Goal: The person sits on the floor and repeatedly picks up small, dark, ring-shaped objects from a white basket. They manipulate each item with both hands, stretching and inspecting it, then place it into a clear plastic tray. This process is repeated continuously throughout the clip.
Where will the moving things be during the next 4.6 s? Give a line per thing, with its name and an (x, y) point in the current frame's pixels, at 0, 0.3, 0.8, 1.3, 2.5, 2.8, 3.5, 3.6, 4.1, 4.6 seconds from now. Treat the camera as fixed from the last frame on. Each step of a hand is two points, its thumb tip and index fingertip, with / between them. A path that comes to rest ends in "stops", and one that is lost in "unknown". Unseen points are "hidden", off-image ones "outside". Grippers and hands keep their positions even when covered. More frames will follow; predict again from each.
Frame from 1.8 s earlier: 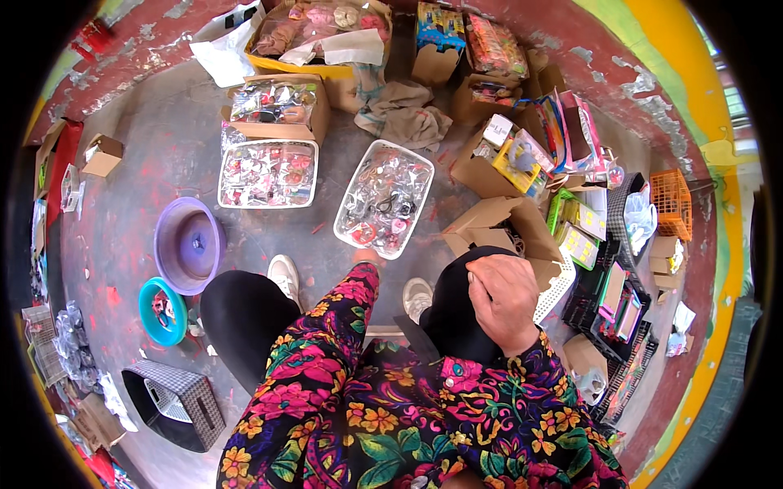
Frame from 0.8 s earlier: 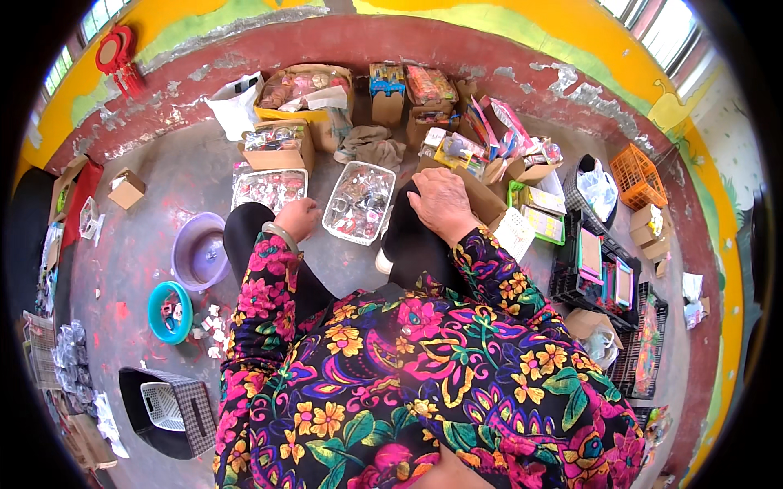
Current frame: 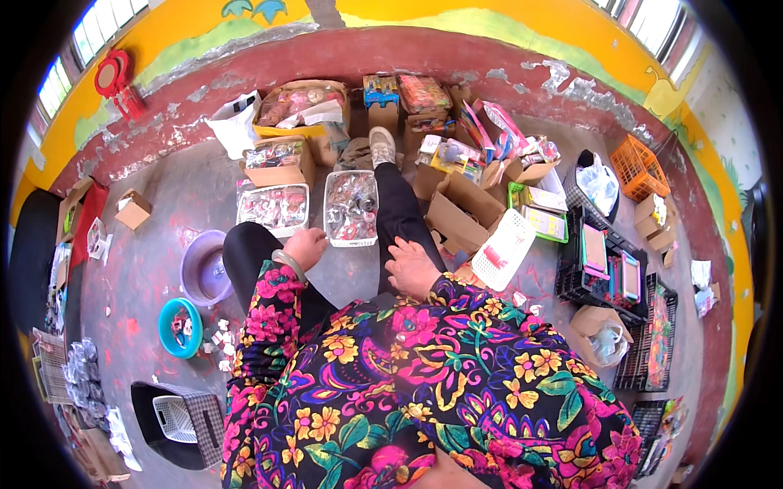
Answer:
left hand: (326, 240)/(323, 238) (323, 253)/(321, 249) (359, 260)/(360, 257) (361, 271)/(363, 270) (354, 273)/(356, 273) stops
right hand: (392, 275)/(393, 268) (386, 279)/(388, 270) (494, 242)/(492, 237) (491, 263)/(496, 256) (496, 259)/(496, 258) (498, 260)/(498, 256) (496, 260)/(496, 261) (493, 260)/(495, 262) (495, 259)/(497, 258) (511, 248)/(511, 249)

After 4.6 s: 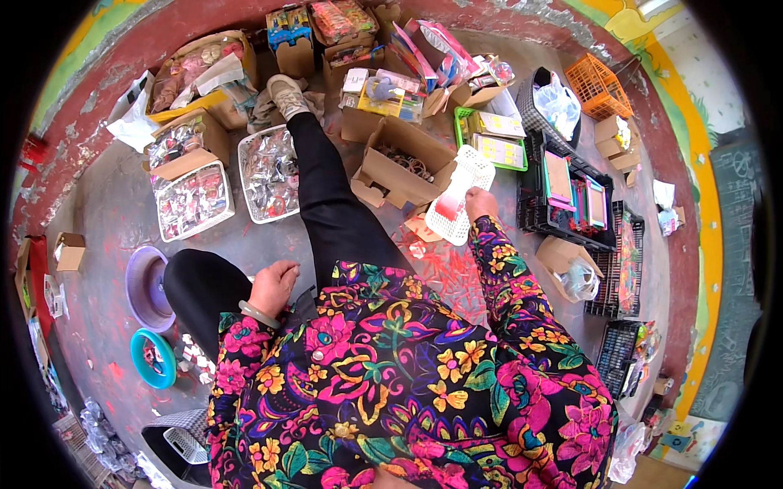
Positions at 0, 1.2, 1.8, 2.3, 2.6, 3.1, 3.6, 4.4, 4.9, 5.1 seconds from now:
small clear plastic bag: (460, 199) (284, 254) (290, 262) (292, 267) (294, 268) (296, 265) (292, 261) (280, 265) (273, 267) (270, 272)
red adhesive backing strip: hidden (279, 238) (284, 253) (287, 241) (294, 236) (304, 227) (295, 240) (282, 253) (276, 260) (273, 265)
left hand: (295, 271)/(295, 267) (279, 255)/(291, 248) (288, 262)/(296, 249) (291, 259)/(298, 247) (290, 257)/(299, 246) (289, 255)/(294, 245) (292, 259)/(280, 238) (279, 256)/(277, 245) (267, 262)/(276, 249) (264, 267)/(274, 253)
right hand: (468, 193)/(468, 193) (307, 221)/(296, 211) (295, 256)/(287, 250) (296, 264)/(293, 262) (299, 256)/(292, 252) (299, 253)/(296, 248) (308, 258)/(286, 254) (301, 274)/(275, 261) (411, 158)/(408, 159) (399, 175)/(397, 170)

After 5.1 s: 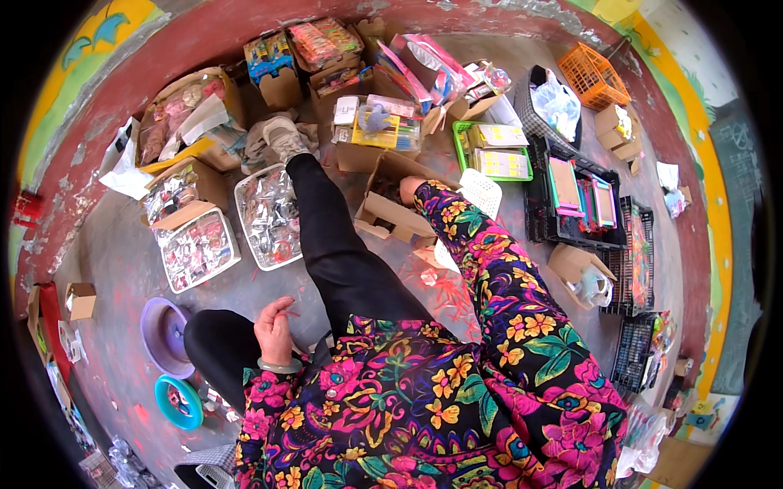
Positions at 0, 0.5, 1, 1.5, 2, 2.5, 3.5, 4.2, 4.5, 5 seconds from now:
small clear plastic bag: (286, 320) (292, 318) (292, 312) (294, 304) (300, 311) (307, 308) (301, 307) (301, 306) (301, 310) (293, 305)
brown hair tie with bead: hidden hidden (420, 186) (342, 276) (291, 312) (308, 305) (302, 306) (302, 304) (303, 308) (295, 305)
red adhesive backing strip: (289, 313) (294, 312) (296, 305) (288, 299) (292, 297) (297, 296) (289, 297) (291, 294) (291, 296) (276, 294)
left hand: (280, 315)/(288, 302) (283, 315)/(293, 302) (287, 308)/(296, 299) (294, 298)/(301, 293) (304, 300)/(306, 296) (315, 307)/(315, 291) (301, 302)/(303, 287) (290, 300)/(302, 286) (292, 300)/(303, 286) (278, 298)/(289, 284)
right hand: (409, 204)/(406, 198) (402, 204)/(413, 203) (427, 181)/(426, 186) (346, 264)/(338, 262) (298, 307)/(294, 305) (308, 299)/(311, 297) (299, 295)/(294, 291) (305, 291)/(303, 287) (306, 298)/(306, 295) (297, 298)/(286, 294)

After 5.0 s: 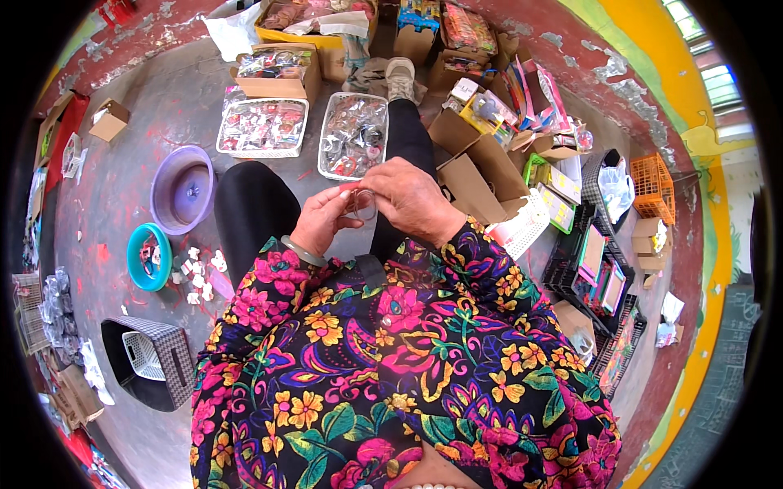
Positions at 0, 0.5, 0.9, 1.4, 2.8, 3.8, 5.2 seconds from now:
small clear plastic bag: (360, 204) (356, 207) (357, 203) (360, 202) (352, 219) hidden hidden
brown hair tie with bead: (362, 205) (358, 209) (358, 208) (362, 208) (349, 226) hidden hidden
left hand: (345, 193)/(361, 186) (347, 195)/(363, 189) (339, 189)/(356, 184) (348, 191)/(358, 187) (348, 201)/(355, 197) (352, 222)/(357, 218) (358, 215)/(364, 209)
right hand: (377, 196)/(367, 188) (370, 210)/(362, 195) (380, 184)/(379, 169) (376, 189)/(371, 192) (378, 197)/(378, 191) (358, 221)/(361, 218) (366, 212)/(371, 214)

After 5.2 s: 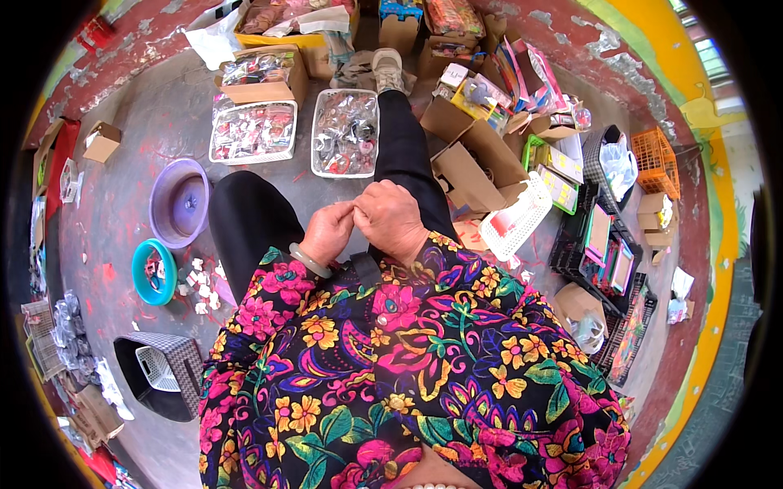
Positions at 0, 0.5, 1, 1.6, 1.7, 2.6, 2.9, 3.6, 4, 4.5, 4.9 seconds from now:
red adhesive backing strip: hidden (358, 201) (439, 208) hidden hidden hidden hidden hidden hidden hidden hidden
left hand: (354, 212)/(359, 206) (349, 206)/(360, 201) (341, 200)/(355, 199) (341, 201)/(354, 201) unknown
right hand: (360, 210)/(366, 211) (368, 200)/(367, 198) (459, 204)/(455, 202) (520, 281)/(516, 284) (517, 282)/(516, 285) (499, 281)/(516, 274) (522, 276)/(514, 279) (533, 272)/(526, 275) (532, 284)/(530, 289) (539, 277)/(533, 275) (549, 229)/(535, 238)

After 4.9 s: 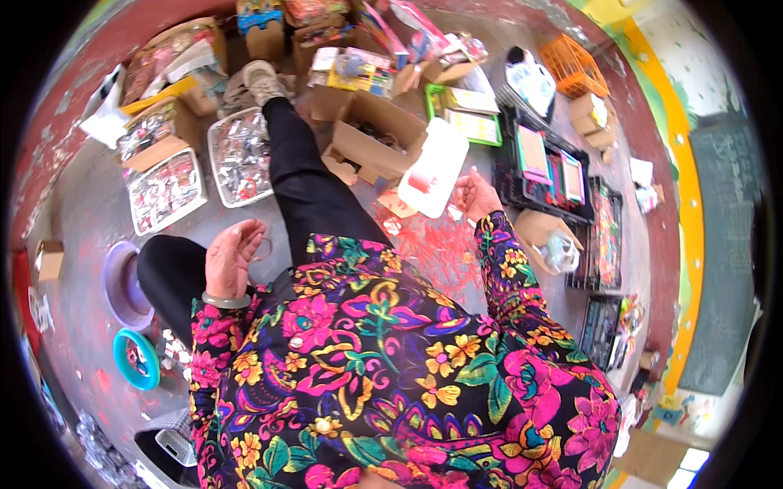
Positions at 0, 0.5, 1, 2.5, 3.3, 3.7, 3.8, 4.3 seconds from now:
small clear plastic bag: (259, 247) (252, 242) (256, 231) (274, 237) (271, 238) (274, 238) (274, 239) (259, 230)
brown hair tie with bead: (261, 248) (255, 243) (256, 232) (277, 240) (272, 240) (275, 241) (275, 241) (262, 231)
left hand: (234, 230)/(249, 223) (220, 232)/(239, 220) (240, 231)/(247, 216) (242, 234)/(251, 220) (248, 234)/(254, 225) (244, 233)/(256, 226) (242, 233)/(254, 226) (258, 241)/(245, 216)
right hand: (469, 170)/(457, 184) (260, 226)/(251, 213) (266, 213)/(264, 215) (280, 217)/(265, 221) (264, 226)/(262, 222) (269, 221)/(267, 223) (269, 220)/(268, 222) (270, 227)/(266, 224)

